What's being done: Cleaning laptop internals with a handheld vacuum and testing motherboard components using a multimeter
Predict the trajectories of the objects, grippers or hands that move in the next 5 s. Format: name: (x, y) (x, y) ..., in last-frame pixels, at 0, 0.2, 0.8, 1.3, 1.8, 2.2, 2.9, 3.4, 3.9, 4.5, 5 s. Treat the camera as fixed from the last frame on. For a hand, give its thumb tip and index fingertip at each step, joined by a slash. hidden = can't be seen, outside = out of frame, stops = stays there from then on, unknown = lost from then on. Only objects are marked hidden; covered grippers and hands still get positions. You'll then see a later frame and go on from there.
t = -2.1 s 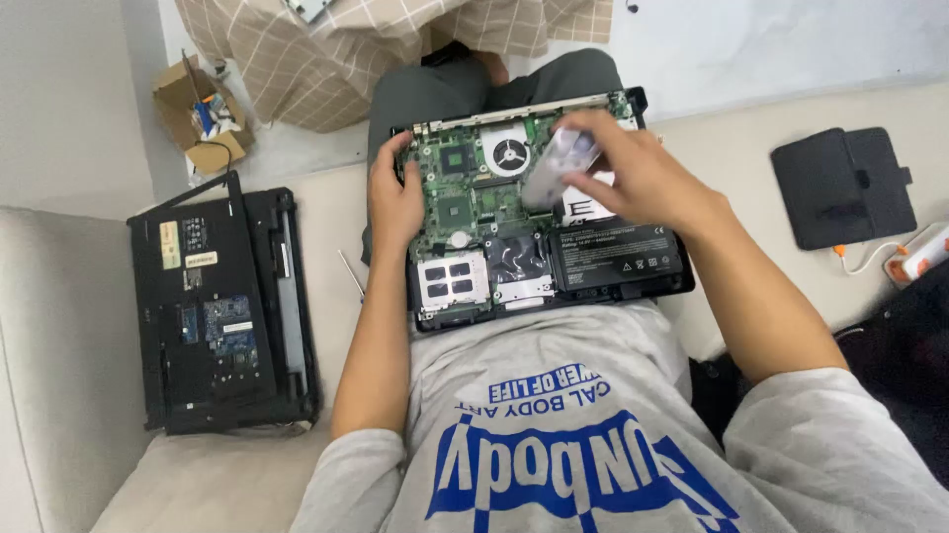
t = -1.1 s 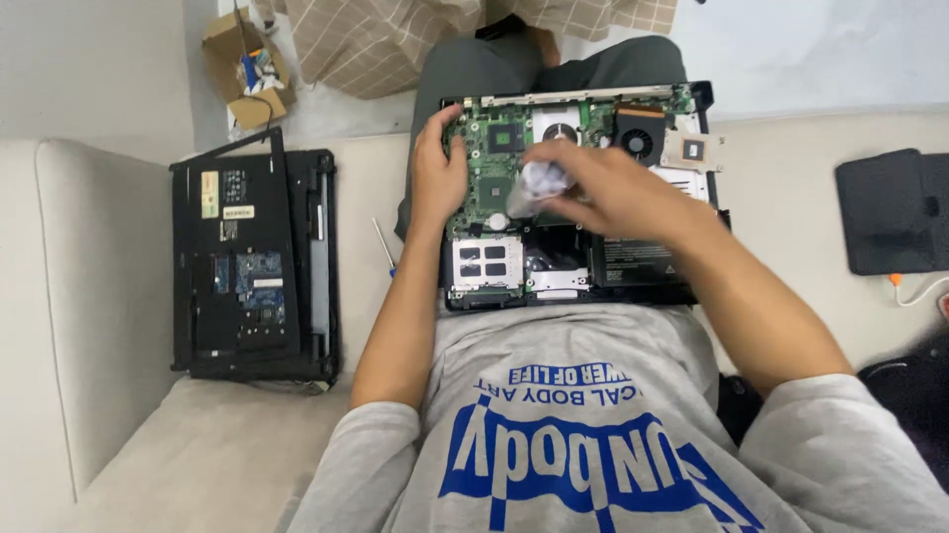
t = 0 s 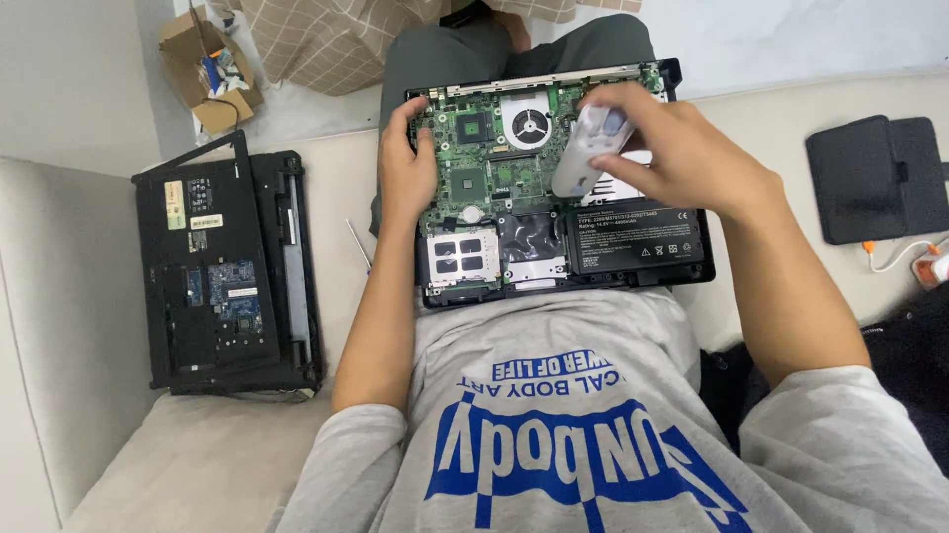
white handheld cleaning brush: (589, 150) (575, 161) (553, 238) (519, 256) (480, 214) (424, 163) (429, 83) (415, 134) (419, 151) (452, 150) (530, 136)
left hand: (421, 134)/(425, 101) (420, 131)/(424, 98) (421, 131)/(425, 99) (420, 129)/(421, 95) (408, 132)/(413, 98) (394, 136)/(387, 104) (391, 141)/(401, 110) stops
right hand: (599, 161)/(589, 106) (587, 172)/(574, 115) (561, 254)/(551, 204) (532, 273)/(513, 223) (493, 227)/(475, 171) (434, 178)/(411, 116) (437, 93)/(426, 34) (431, 151)/(406, 110) (437, 165)/(409, 114) (465, 167)/(446, 126) (538, 161)/(528, 104)

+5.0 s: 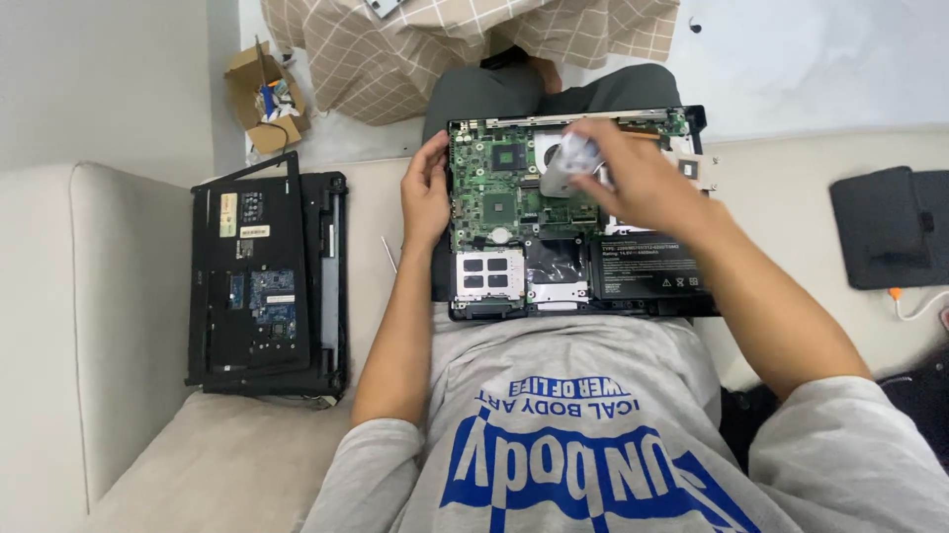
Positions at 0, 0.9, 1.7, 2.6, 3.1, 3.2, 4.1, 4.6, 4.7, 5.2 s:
white handheld cleaning brush: (568, 164) (758, 151) (823, 254) (826, 232) (771, 185) (769, 186) (668, 170) (613, 142) (607, 168) (621, 173)
right hand: (573, 187)/(567, 136) (803, 136)/(796, 120) (830, 256)/(861, 204) (818, 242)/(879, 200) (769, 194)/(806, 149) (767, 193)/(802, 150) (670, 179)/(694, 123) (608, 152)/(619, 102) (607, 180)/(606, 137) (619, 191)/(621, 149)

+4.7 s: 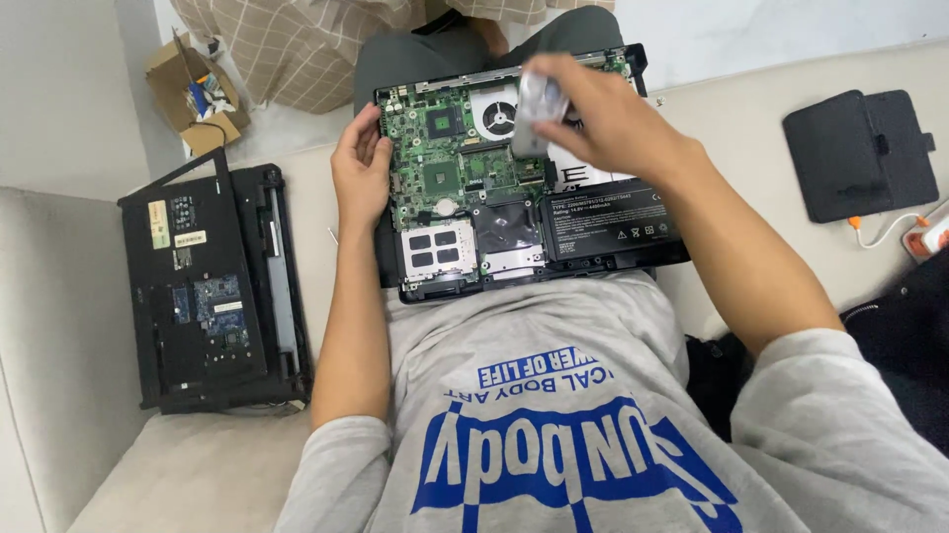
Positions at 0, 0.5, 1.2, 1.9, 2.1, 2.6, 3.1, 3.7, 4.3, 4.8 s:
white handheld cleaning brush: (537, 113) (551, 114) (521, 236) (627, 233) (701, 214) (757, 196) (690, 180) (394, 132) (571, 9) (633, 106)
left hand: (385, 141)/(378, 111) (384, 141)/(376, 110) (384, 141)/(376, 111) (385, 139)/(376, 112) (385, 138)/(376, 111) (383, 139)/(375, 113) (383, 139)/(376, 111) (371, 143)/(378, 117) (356, 187)/(349, 165) (503, 242)/(486, 159)
right hand: (540, 126)/(530, 76) (552, 136)/(546, 86) (531, 246)/(511, 199) (637, 251)/(618, 195) (705, 232)/(700, 168) (764, 211)/(798, 140) (694, 196)/(732, 134) (406, 138)/(373, 77) outside (677, 78)/(620, 49)

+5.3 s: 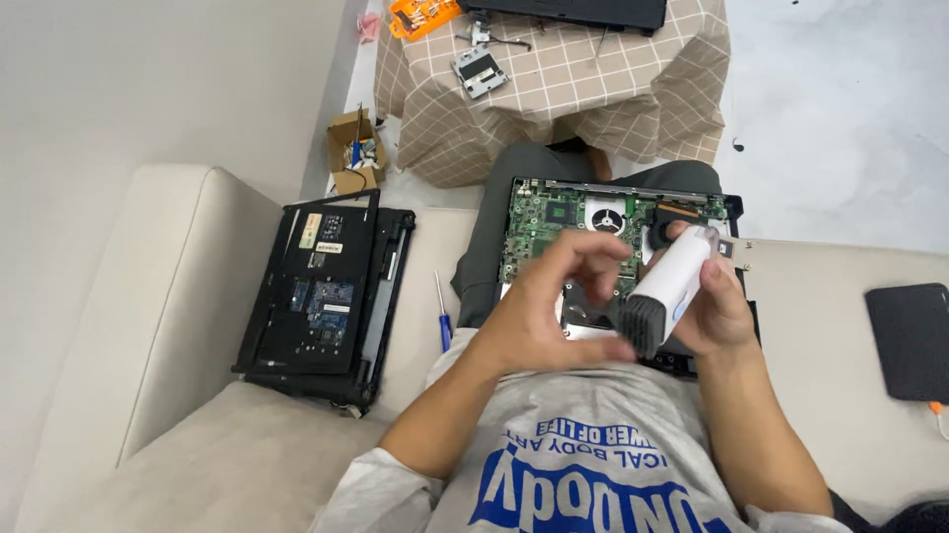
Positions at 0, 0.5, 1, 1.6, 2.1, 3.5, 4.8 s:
white handheld cleaning brush: (670, 284) (565, 263) (562, 277) (564, 273) (573, 278) (605, 253) hidden
left hand: (638, 362)/(624, 252) (539, 248)/(554, 201) (562, 258)/(572, 221) (562, 252)/(581, 235) (582, 258)/(592, 234) (602, 308)/(575, 249) (452, 313)/(434, 297)
right hand: (707, 265)/(674, 230) (589, 305)/(606, 273) (548, 334)/(585, 275) (556, 334)/(576, 293) (562, 330)/(589, 280) (590, 306)/(600, 272) unknown

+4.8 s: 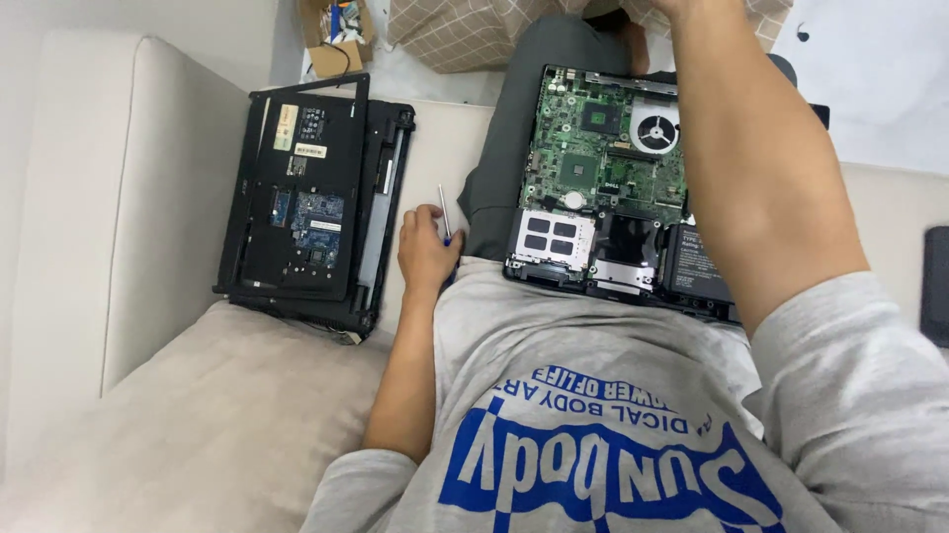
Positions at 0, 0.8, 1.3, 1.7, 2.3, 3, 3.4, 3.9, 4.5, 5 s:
open laptop base with green motherboard: (652, 195) (652, 195) (668, 200) (672, 186) (647, 211) (657, 209) (672, 211) (656, 208) stops
tablet in black folio case: (936, 284) (936, 284) (936, 284) (936, 284) (936, 284) (936, 284) (936, 284) (936, 284) outside outside
left hand: (458, 235)/(437, 216) (437, 237)/(434, 224) (539, 166)/(532, 162) (552, 125)/(527, 144) (505, 184)/(521, 200) (514, 179)/(530, 190) (559, 159)/(538, 197) (378, 266)/(376, 242) (463, 240)/(466, 244) (462, 235)/(465, 241)

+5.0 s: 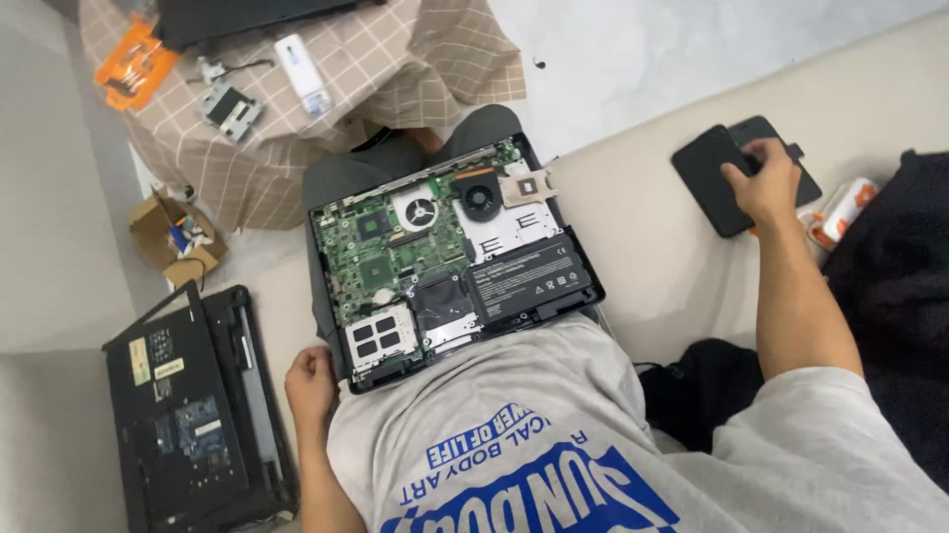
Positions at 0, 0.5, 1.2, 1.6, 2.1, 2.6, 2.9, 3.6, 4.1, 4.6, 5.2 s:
black laptop palmrest with keyboard: (252, 15) (252, 15) (252, 15) (252, 15) (252, 15) (252, 15) outside outside outside outside outside
left hand: (322, 352)/(331, 355) (321, 357)/(329, 352) (330, 353)/(330, 349) (330, 350)/(330, 346) (317, 356)/(317, 362) (315, 369)/(314, 371) (302, 332)/(307, 333) (290, 309)/(299, 316) stops
right hand: (726, 165)/(744, 152) (724, 163)/(741, 147) (692, 209)/(705, 193) (603, 242)/(614, 246) (609, 215)/(620, 214) (612, 233)/(627, 230) (609, 112)/(612, 138) outside outside outside outside

